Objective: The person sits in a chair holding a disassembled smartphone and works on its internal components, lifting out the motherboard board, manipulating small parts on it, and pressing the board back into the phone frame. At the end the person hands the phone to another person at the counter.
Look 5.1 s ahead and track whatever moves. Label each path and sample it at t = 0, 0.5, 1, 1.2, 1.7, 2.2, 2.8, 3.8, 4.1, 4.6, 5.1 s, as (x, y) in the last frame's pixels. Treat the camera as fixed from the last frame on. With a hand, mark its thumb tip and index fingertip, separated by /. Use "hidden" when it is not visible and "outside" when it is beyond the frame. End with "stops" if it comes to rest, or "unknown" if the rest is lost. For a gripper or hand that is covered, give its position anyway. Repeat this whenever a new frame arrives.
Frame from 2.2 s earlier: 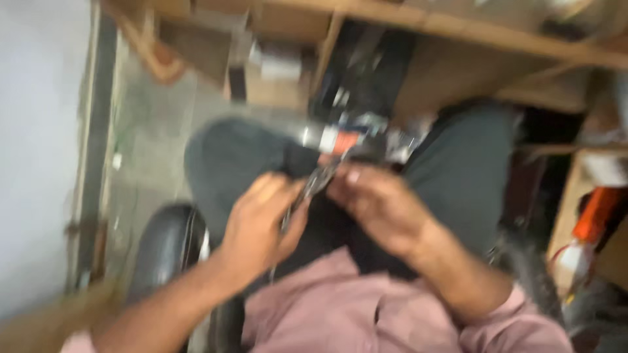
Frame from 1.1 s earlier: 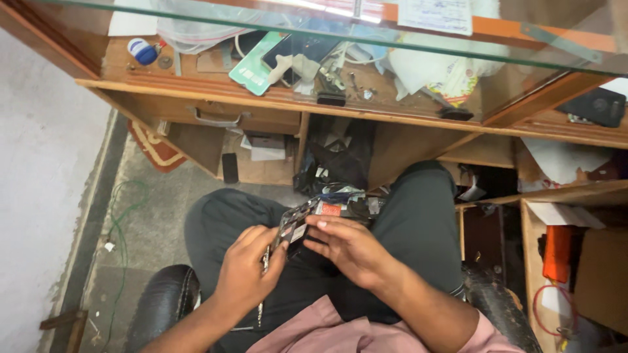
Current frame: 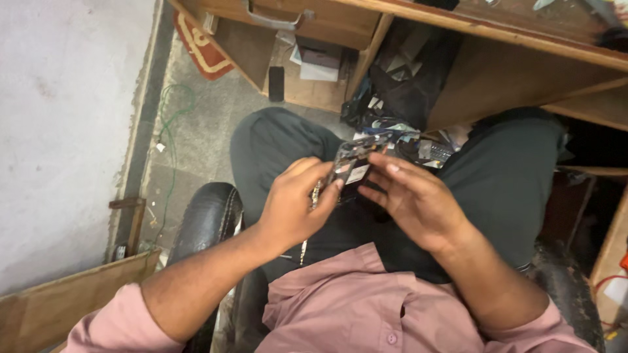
opened smartphone frame: (354, 171) (360, 163) (364, 138) (362, 140) (362, 104) (363, 110) (379, 120) (409, 115) (409, 106) (391, 89) (391, 79)
blue phone motherboard: (314, 200) (319, 188) (328, 187) (331, 176) (330, 164) (329, 151) hidden hidden hidden (345, 119) (340, 128)
left hand: (337, 183)/(336, 168) (346, 175)/(344, 158) (349, 171)/(348, 153) (349, 163)/(351, 144) (344, 126)/(343, 111) (351, 134)/(353, 114) (349, 152)/(365, 119) (369, 147)/(387, 108) (369, 140)/(386, 100) (373, 102)/(370, 82) (374, 86)/(375, 83)
right hand: (395, 165)/(372, 157) (393, 199)/(368, 158) (383, 202)/(362, 149) (378, 196)/(361, 143) (393, 142)/(357, 117) (385, 133)/(363, 119) (377, 137)/(373, 137) (407, 137)/(404, 124) (407, 126)/(403, 115) (414, 111)/(417, 92) (452, 97)/(475, 83)

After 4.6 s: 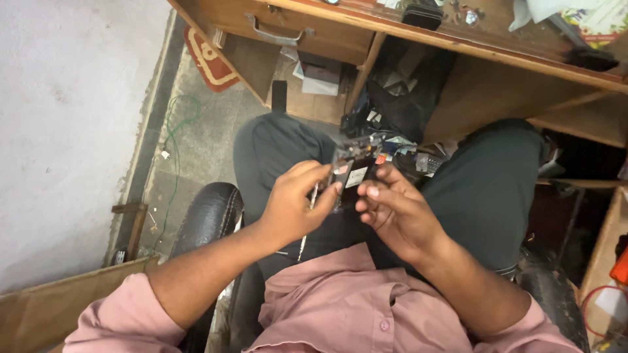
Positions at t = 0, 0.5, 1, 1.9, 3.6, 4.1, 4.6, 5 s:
opened smartphone frame: (354, 173) (355, 164) (360, 153) (384, 152) (410, 130) (404, 135) (401, 133) (369, 158)
blue phone motherboard: (313, 200) (310, 203) (322, 200) (342, 185) (350, 198) (349, 183) (347, 167) (346, 152)
left hand: (337, 186)/(334, 170) (339, 169)/(342, 164) (344, 160)/(350, 153) (380, 173)/(376, 153) (372, 203)/(376, 194) unknown
right hand: (375, 190)/(378, 173) (406, 182)/(423, 174) (392, 180)/(406, 136) (392, 179)/(381, 154) (422, 138)/(414, 117) (412, 137)/(404, 125) (412, 137)/(403, 122) (376, 161)/(373, 138)

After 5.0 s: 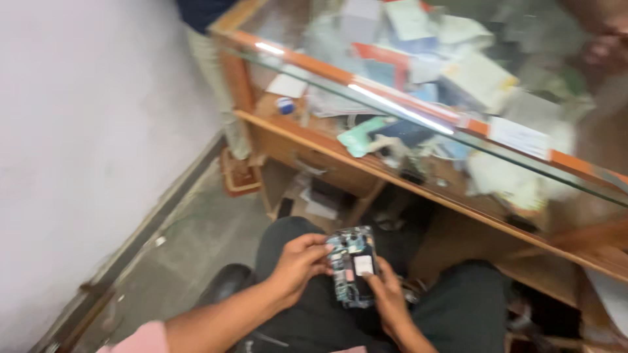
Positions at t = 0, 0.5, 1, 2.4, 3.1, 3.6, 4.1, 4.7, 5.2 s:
opened smartphone frame: (357, 267) (355, 253) (353, 260) (348, 257) (348, 254) (343, 251) (338, 255) (339, 262) (342, 258)
blue phone motherboard: (341, 255) (331, 218) (340, 230) (336, 231) (334, 228) (330, 223) (325, 224) (331, 228) (338, 222)
left hand: (328, 248)/(332, 244) (316, 217)/(317, 211) (326, 232)/(328, 224) (323, 234)/(325, 227) (321, 230)/(323, 223) (321, 228)/(318, 217) (318, 227)/(316, 218) (322, 232)/(319, 219) (327, 227)/(323, 213)
right hand: (363, 269)/(362, 251) (365, 265)/(363, 246) (361, 272)/(361, 250) (355, 270)/(356, 252) (355, 266)/(355, 249) (348, 261)/(346, 246) (344, 265)/(343, 249) (347, 273)/(345, 252) (352, 268)/(347, 249)

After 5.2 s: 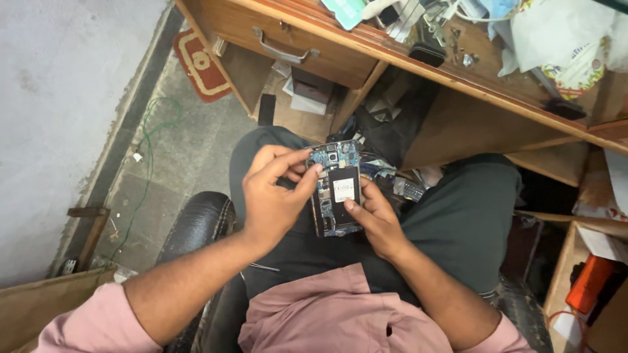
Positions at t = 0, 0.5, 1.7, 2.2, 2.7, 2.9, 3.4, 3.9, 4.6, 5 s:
opened smartphone frame: (337, 190) (342, 191) (354, 241) (354, 245) (351, 248) (350, 248) (348, 240) (348, 236) (346, 230) (364, 231)
blue phone motherboard: (330, 160) (342, 164) (368, 221) (368, 227) (364, 226) (363, 226) (356, 214) (356, 207) (345, 199) (364, 196)
left hand: (316, 166)/(309, 150) (325, 171)/(323, 156) (357, 222)/(361, 213) (356, 230)/(359, 222) (355, 231)/(358, 217) (355, 226)/(357, 210) (347, 217)/(351, 198) (348, 206)/(346, 187) (345, 200)/(342, 190) (357, 203)/(360, 187)
right hand: (348, 201)/(342, 178) (350, 201)/(344, 176) (394, 218)/(391, 208) (386, 226)/(387, 215) (379, 221)/(378, 212) (377, 222)/(375, 212) (377, 219)/(371, 202) (364, 217)/(357, 194) (353, 213)/(348, 186) (382, 208)/(378, 182)

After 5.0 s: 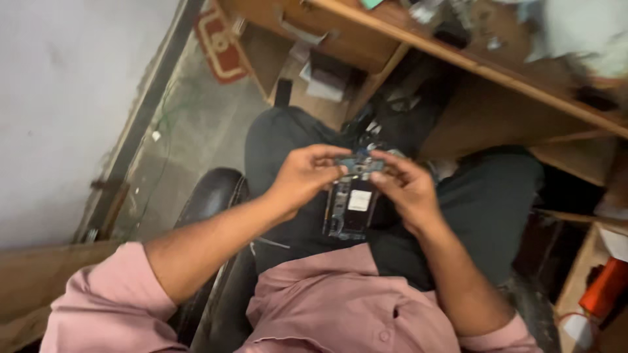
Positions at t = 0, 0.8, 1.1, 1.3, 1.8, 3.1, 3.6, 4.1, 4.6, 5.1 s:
opened smartphone frame: (351, 199) (349, 200) (350, 201) (351, 198) (352, 194) (359, 194) (360, 198) (366, 200) (359, 205) (358, 202)
blue phone motherboard: (353, 167) (353, 171) (353, 172) (356, 171) (357, 171) (363, 172) (365, 175) (363, 174) (357, 179) (354, 178)
left hand: (344, 172)/(349, 157) (342, 174)/(348, 160) (343, 175)/(349, 161) (346, 176)/(353, 162) (347, 176)/(353, 159) (351, 179)/(358, 159) (353, 186)/(360, 163) (348, 182)/(358, 161) (349, 182)/(353, 175) (344, 184)/(350, 171)
right hand: (369, 179)/(369, 156) (366, 182)/(362, 163) (366, 181)/(364, 166) (368, 179)/(365, 166) (376, 173)/(368, 164) (376, 179)/(371, 171) (379, 180)/(373, 174) (364, 188)/(368, 169) (353, 193)/(360, 175) (351, 193)/(358, 172)

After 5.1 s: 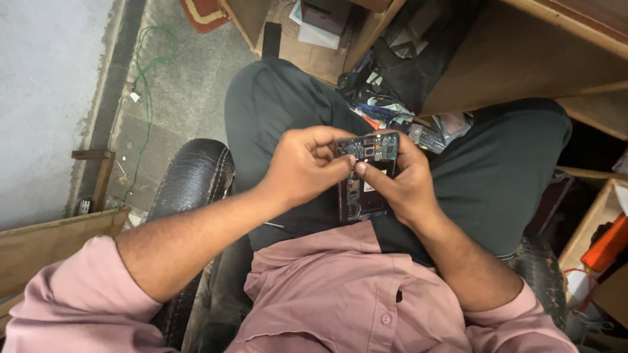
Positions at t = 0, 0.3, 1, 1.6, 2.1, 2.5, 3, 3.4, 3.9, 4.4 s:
left hand: (352, 158)/(358, 143) (355, 161)/(356, 147) (350, 151)/(355, 133) (351, 166)/(356, 137) (348, 170)/(357, 139) (350, 173)/(361, 144) (348, 171)/(359, 144) (351, 167)/(362, 134) (348, 150)/(359, 139) (350, 153)/(358, 145)
right hand: (359, 167)/(367, 142) (358, 167)/(367, 141) (355, 170)/(360, 133) (355, 164)/(358, 143) (377, 158)/(370, 147) (377, 158)/(372, 150) (380, 160)/(372, 154) (387, 154)/(379, 146) (389, 156)/(384, 149) (392, 158)/(382, 147)

